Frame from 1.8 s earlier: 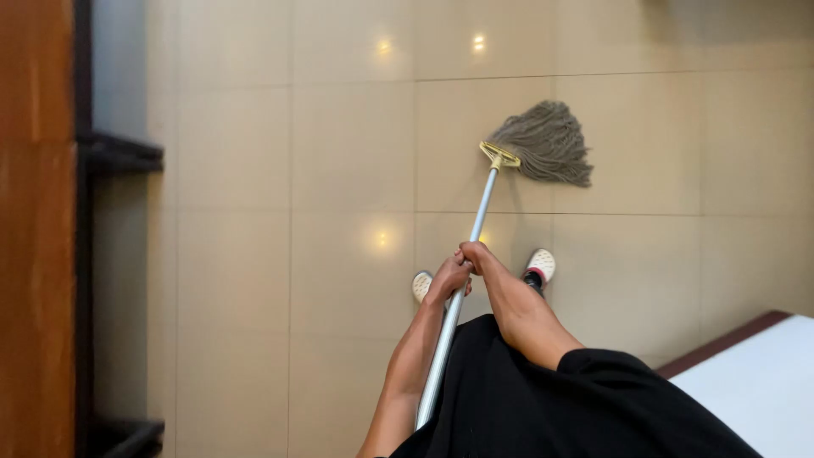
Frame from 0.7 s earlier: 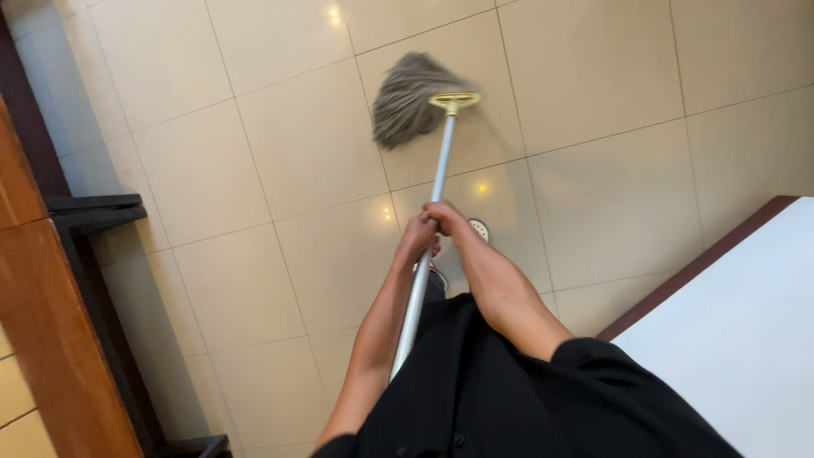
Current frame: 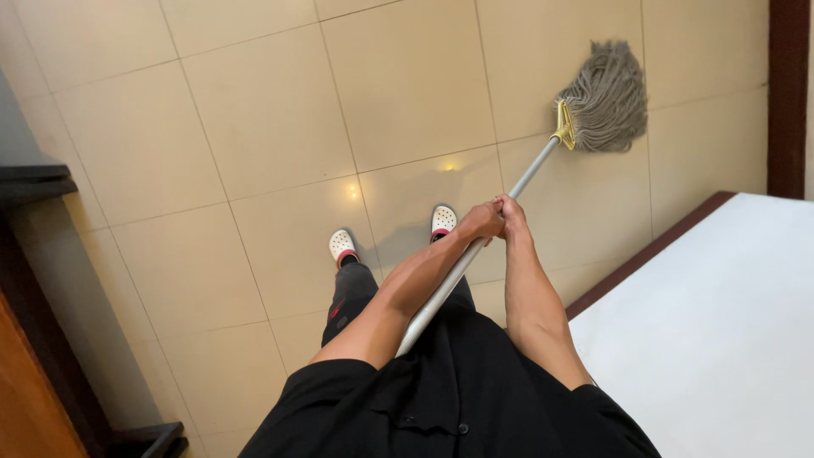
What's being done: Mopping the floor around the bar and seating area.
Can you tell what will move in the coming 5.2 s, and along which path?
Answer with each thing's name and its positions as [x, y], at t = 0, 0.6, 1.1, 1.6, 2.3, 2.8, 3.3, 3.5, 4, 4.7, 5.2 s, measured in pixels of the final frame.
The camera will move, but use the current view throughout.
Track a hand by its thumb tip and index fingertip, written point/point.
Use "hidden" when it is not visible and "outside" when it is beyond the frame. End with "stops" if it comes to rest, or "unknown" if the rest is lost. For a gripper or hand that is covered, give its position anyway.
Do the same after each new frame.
gray string mop with silver handle: [534, 167] [436, 131] [250, 173] [253, 198] [476, 198] [492, 212] [349, 175] [269, 190] [227, 216] [401, 163] [398, 183]
left hand: [500, 225]/[504, 214] [425, 201]/[429, 186] [279, 239]/[283, 231] [268, 262]/[274, 262] [437, 254]/[440, 236] [450, 271]/[454, 260] [354, 245]/[360, 242] [295, 255]/[304, 252] [251, 275]/[260, 276] [376, 234]/[379, 216] [389, 246]/[392, 234]
right hand: [494, 195]/[493, 200] [418, 174]/[416, 178] [282, 233]/[285, 239] [271, 257]/[275, 261] [441, 230]/[440, 233] [453, 239]/[452, 245] [367, 225]/[363, 230] [306, 240]/[308, 246] [266, 262]/[268, 269] [384, 207]/[382, 213] [387, 223]/[387, 229]

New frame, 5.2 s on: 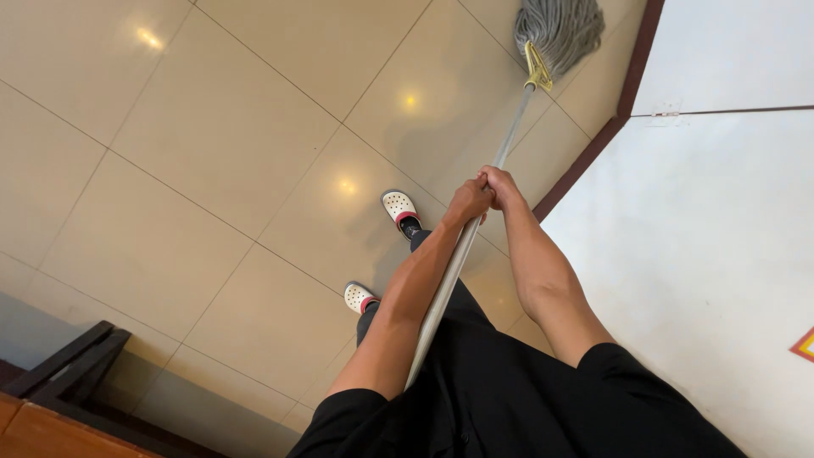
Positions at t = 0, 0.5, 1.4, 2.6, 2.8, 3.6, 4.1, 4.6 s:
gray string mop with silver handle: [514, 127] [442, 136] [278, 220] [659, 225] [686, 250] [456, 199] [262, 273] [279, 267]
left hand: [490, 190]/[491, 181] [438, 202]/[437, 197] [305, 280]/[314, 277] [616, 266]/[612, 267] [642, 285]/[636, 281] [443, 269]/[446, 261] [289, 337]/[298, 333] [302, 336]/[310, 339]
right hand: [480, 170]/[479, 176] [432, 189]/[433, 193] [314, 268]/[320, 269] [592, 231]/[592, 239] [618, 252]/[617, 260] [437, 242]/[435, 245] [289, 312]/[298, 314] [297, 309]/[303, 310]

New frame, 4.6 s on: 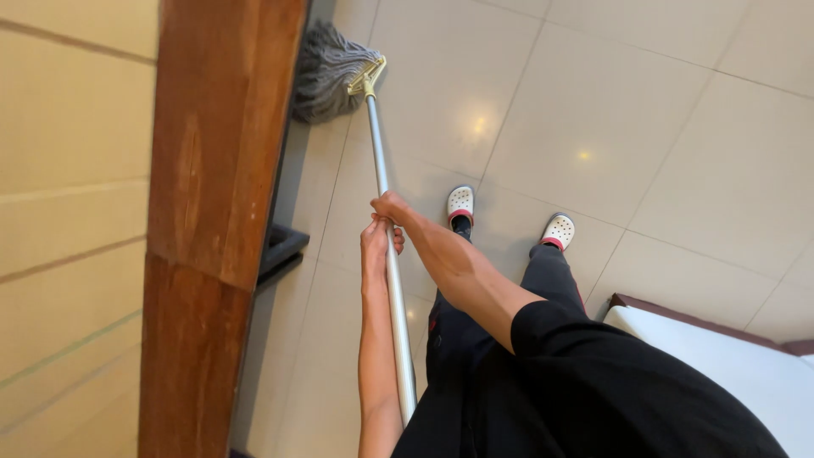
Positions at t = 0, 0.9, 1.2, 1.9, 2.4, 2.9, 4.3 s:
gray string mop with silver handle: [376, 142] [790, 259] [783, 276] [516, 161] [340, 186] [451, 146] [631, 221]
left hand: [386, 215]/[393, 222] [730, 281]/[718, 282] [731, 296]/[721, 289] [489, 228]/[493, 217] [350, 253]/[358, 256] [436, 209]/[443, 222] [573, 263]/[570, 264]
right hand: [373, 203]/[377, 209] [701, 251]/[694, 256] [700, 265]/[695, 269] [478, 195]/[473, 201] [346, 230]/[350, 237] [425, 190]/[424, 195] [553, 222]/[548, 219]

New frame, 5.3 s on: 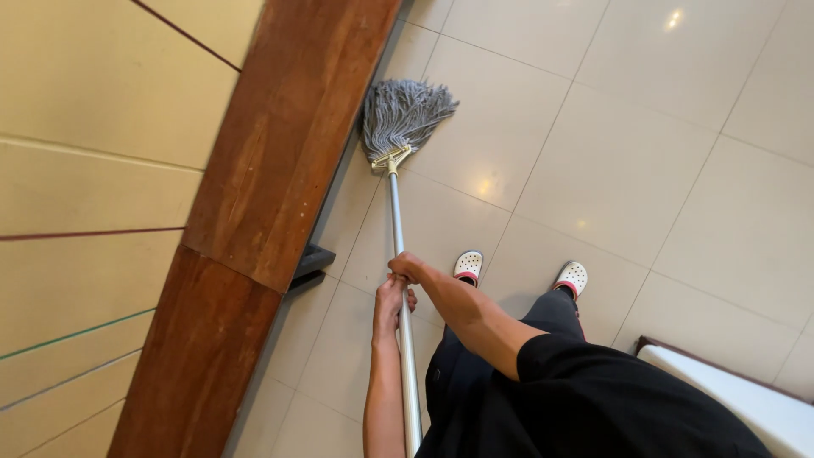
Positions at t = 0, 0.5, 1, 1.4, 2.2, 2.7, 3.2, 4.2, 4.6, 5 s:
gray string mop with silver handle: [397, 212] [518, 187] [710, 275] [767, 327] [506, 224] [369, 251] [471, 236] [664, 330] [509, 282] [356, 296]
left hand: [401, 272]/[409, 280] [499, 243]/[500, 252] [658, 300]/[650, 305] [714, 341]/[704, 342] [498, 290]/[501, 296] [382, 312]/[390, 317] [460, 294]/[463, 306] [628, 376]/[623, 367] [493, 353]/[491, 336] [363, 370]/[369, 369]
right hand: [392, 266]/[392, 272] [472, 229]/[468, 231] [632, 271]/[626, 270] [677, 307]/[672, 308] [481, 268]/[477, 273] [372, 297]/[376, 303] [439, 277]/[438, 284] [599, 334]/[596, 338] [477, 309]/[476, 315] [353, 342]/[354, 350]

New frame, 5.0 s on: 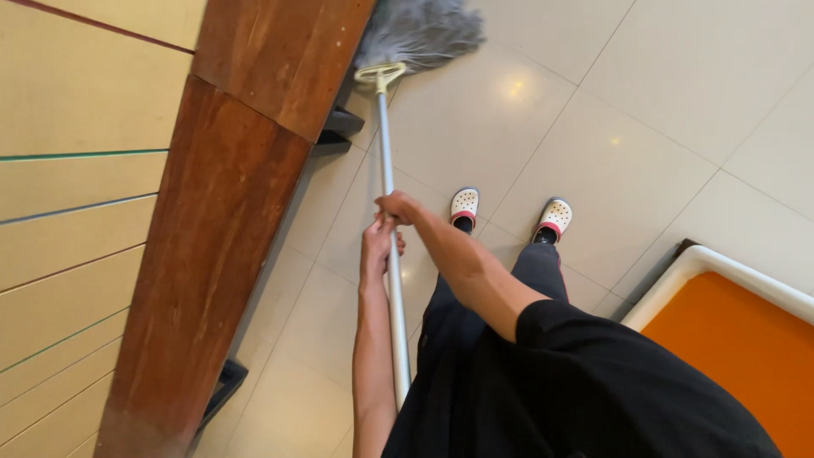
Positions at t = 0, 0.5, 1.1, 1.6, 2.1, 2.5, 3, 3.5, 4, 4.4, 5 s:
gray string mop with silver handle: [385, 141] [428, 143] [603, 172] [536, 172] [512, 171] [430, 137] [445, 146] [521, 205] [595, 289] [560, 246] [398, 176]
left hand: [391, 217]/[397, 219] [422, 203]/[429, 219] [563, 222]/[558, 233] [503, 224]/[499, 237] [468, 219]/[468, 228] [401, 203]/[407, 212] [404, 198]/[404, 208] [468, 235]/[469, 238] [539, 292]/[529, 297] [500, 274]/[499, 278] [366, 240]/[371, 247]
right hand: [376, 199]/[377, 208] [402, 198]/[400, 206] [541, 197]/[535, 204] [483, 194]/[480, 202] [451, 191]/[474, 200] [392, 179]/[416, 181] [394, 167]/[394, 174] [464, 196]/[459, 198] [537, 266]/[534, 265] [503, 268]/[498, 269] [377, 211]/[373, 217]

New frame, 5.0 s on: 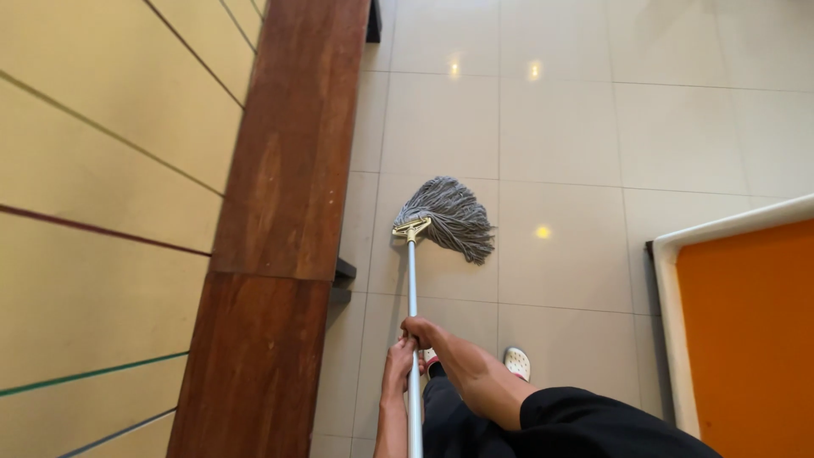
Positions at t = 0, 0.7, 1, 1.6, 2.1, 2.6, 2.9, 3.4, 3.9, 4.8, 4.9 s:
gray string mop with silver handle: [412, 277] [480, 294] [571, 330] [565, 353] [399, 381] [397, 397] [463, 380] [607, 422] [612, 443] outside outside
left hand: [412, 336]/[419, 342] [472, 351]/[475, 361] [562, 384]/[563, 383] [543, 406]/[546, 415] outside outside [461, 455]/outside outside outside outside outside
right hand: [401, 326]/[401, 333] [453, 332]/[454, 341] [530, 354]/[528, 362] [514, 379]/[511, 385] [389, 427]/[388, 432] [383, 438]/[383, 446] [432, 415]/[432, 424] [552, 439]/[548, 446] [551, 453]/[549, 456] outside outside

